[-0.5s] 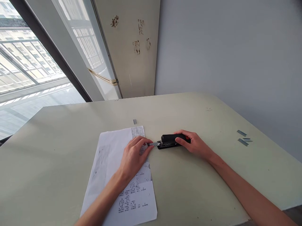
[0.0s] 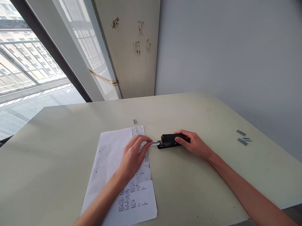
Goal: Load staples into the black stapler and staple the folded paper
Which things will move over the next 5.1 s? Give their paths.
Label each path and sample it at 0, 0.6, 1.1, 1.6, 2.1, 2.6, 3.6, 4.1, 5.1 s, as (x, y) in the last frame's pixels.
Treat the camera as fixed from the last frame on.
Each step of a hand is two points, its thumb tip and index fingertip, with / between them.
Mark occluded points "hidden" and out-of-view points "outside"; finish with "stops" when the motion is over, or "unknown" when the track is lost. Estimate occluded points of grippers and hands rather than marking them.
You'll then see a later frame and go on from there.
black stapler: (173, 141) (173, 141) (173, 141) (173, 141) (173, 140) (173, 141) (172, 146) (171, 152) (174, 156)
folded printed paper: (121, 176) (121, 176) (121, 176) (121, 176) (121, 176) (121, 176) (121, 176) (121, 176) (119, 197)
strip of staples: (154, 143) (155, 144) (155, 144) (154, 142) (152, 140) (153, 144) (159, 155) hidden hidden
left hand: (150, 142)/(152, 143) (150, 144)/(154, 143) (152, 145)/(154, 143) (151, 144)/(154, 142) (151, 143)/(152, 138) (151, 146)/(152, 143) (158, 159)/(157, 157) (163, 161)/(159, 149) outside/(138, 217)
right hand: (175, 138)/(173, 139) (175, 137)/(173, 138) (175, 138)/(173, 138) (175, 137)/(174, 139) (176, 137)/(173, 138) (176, 137)/(173, 138) (175, 138)/(171, 141) (172, 146)/(168, 145) (174, 162)/(174, 153)

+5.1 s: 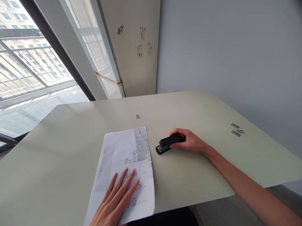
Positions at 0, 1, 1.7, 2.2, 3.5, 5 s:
black stapler: (171, 143) (175, 152) (168, 156) (166, 156) (166, 157) (177, 153)
folded printed paper: (124, 174) (139, 171) (141, 171) (143, 171) (145, 171) (137, 172)
left hand: (128, 208)/(139, 184) (164, 223)/(162, 182) (165, 193)/(168, 163) (166, 191)/(168, 164) (167, 190)/(168, 164) (139, 181)/(142, 158)
right hand: (170, 147)/(171, 141) (173, 157)/(173, 150) (153, 135)/(152, 139) (152, 138)/(153, 135) (153, 140)/(153, 137) (180, 157)/(177, 150)

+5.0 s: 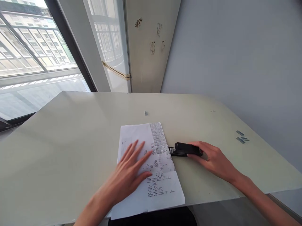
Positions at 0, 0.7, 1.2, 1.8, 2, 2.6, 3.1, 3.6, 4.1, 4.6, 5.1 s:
black stapler: (187, 150) (218, 152) (234, 141) (181, 120) (167, 120) (162, 129) (160, 130) (160, 131) (160, 131) (156, 128) (151, 131)
folded printed paper: (146, 165) (172, 159) (209, 140) (217, 140) stops
strip of staples: hidden hidden hidden hidden hidden hidden hidden (142, 132) (144, 131) (138, 131) (131, 131)
left hand: (149, 174)/(153, 151) (155, 178)/(157, 151) (207, 148)/(198, 135) (165, 131)/(167, 131) (146, 122)/(146, 127) (151, 129)/(150, 129) (144, 124)/(143, 117) (124, 113)/(130, 116) (128, 114)/(134, 119) (130, 121)/(141, 121) (130, 124)/(137, 122)
right hand: (191, 154)/(187, 148) (222, 155)/(221, 152) (238, 145)/(241, 141) (184, 121)/(184, 120) (169, 122)/(170, 120) (163, 129)/(162, 126) (171, 121)/(165, 122) (170, 122)/(165, 122) (162, 132)/(162, 127) (165, 131)/(158, 127) (161, 134)/(150, 134)

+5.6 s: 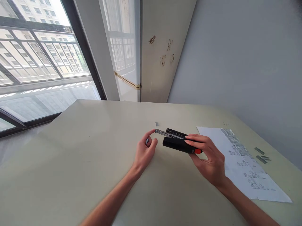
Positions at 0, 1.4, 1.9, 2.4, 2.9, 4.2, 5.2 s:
black stapler: (181, 141) (158, 119) (159, 116) (159, 116) (159, 116) (159, 116) (197, 137)
folded printed paper: (237, 160) (237, 160) (237, 160) (237, 160) (237, 160) (164, 176) (154, 170)
strip of staples: (148, 141) (144, 141) (158, 143) hidden hidden (276, 161) (276, 161)
left hand: (157, 140)/(156, 131) (141, 131)/(148, 129) (155, 133)/(167, 135) (149, 128)/(157, 129) (150, 130)/(158, 130) (172, 160)/(174, 149) (160, 149)/(166, 145)
right hand: (191, 148)/(186, 143) (160, 125)/(164, 118) (162, 147)/(159, 139) (277, 153)/(276, 153) (259, 153)/(257, 146) (167, 126)/(168, 119) (201, 139)/(198, 136)

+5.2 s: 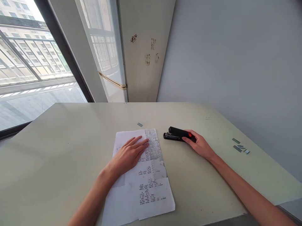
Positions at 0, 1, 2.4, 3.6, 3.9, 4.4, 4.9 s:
black stapler: (179, 135) (180, 147) stops
folded printed paper: (139, 173) (127, 173) stops
strip of staples: (140, 124) (140, 124) hidden (164, 148) stops
left hand: (143, 151)/(150, 146) (168, 151)/(166, 145) (143, 123)/(143, 125) (164, 149)/(166, 148) (163, 150)/(165, 148) (163, 151)/(163, 149) (162, 152)/(166, 150)
right hand: (183, 137)/(181, 134) (190, 139)/(180, 142) (184, 151)/(182, 147) stops

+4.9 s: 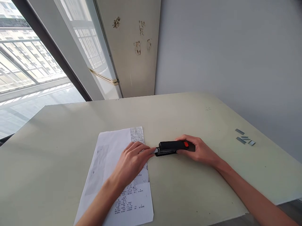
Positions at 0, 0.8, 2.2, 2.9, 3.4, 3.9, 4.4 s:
black stapler: (175, 148) (175, 154) (172, 157) (176, 158) (176, 158) (165, 161) (164, 162)
folded printed paper: (118, 176) (118, 176) (119, 177) (130, 179) (141, 172) (141, 175) (142, 175)
strip of staples: (156, 151) (159, 162) hidden hidden hidden hidden hidden
left hand: (153, 154)/(158, 150) (160, 164)/(158, 162) outside/(129, 192) outside/(154, 208) (164, 195)/(165, 172) (168, 196)/(168, 171) (168, 194)/(167, 169)
right hand: (178, 151)/(176, 146) (178, 154)/(175, 149) (176, 159)/(173, 153) (178, 164)/(175, 154) (170, 141)/(165, 139) (152, 145)/(150, 137) (151, 147)/(149, 140)

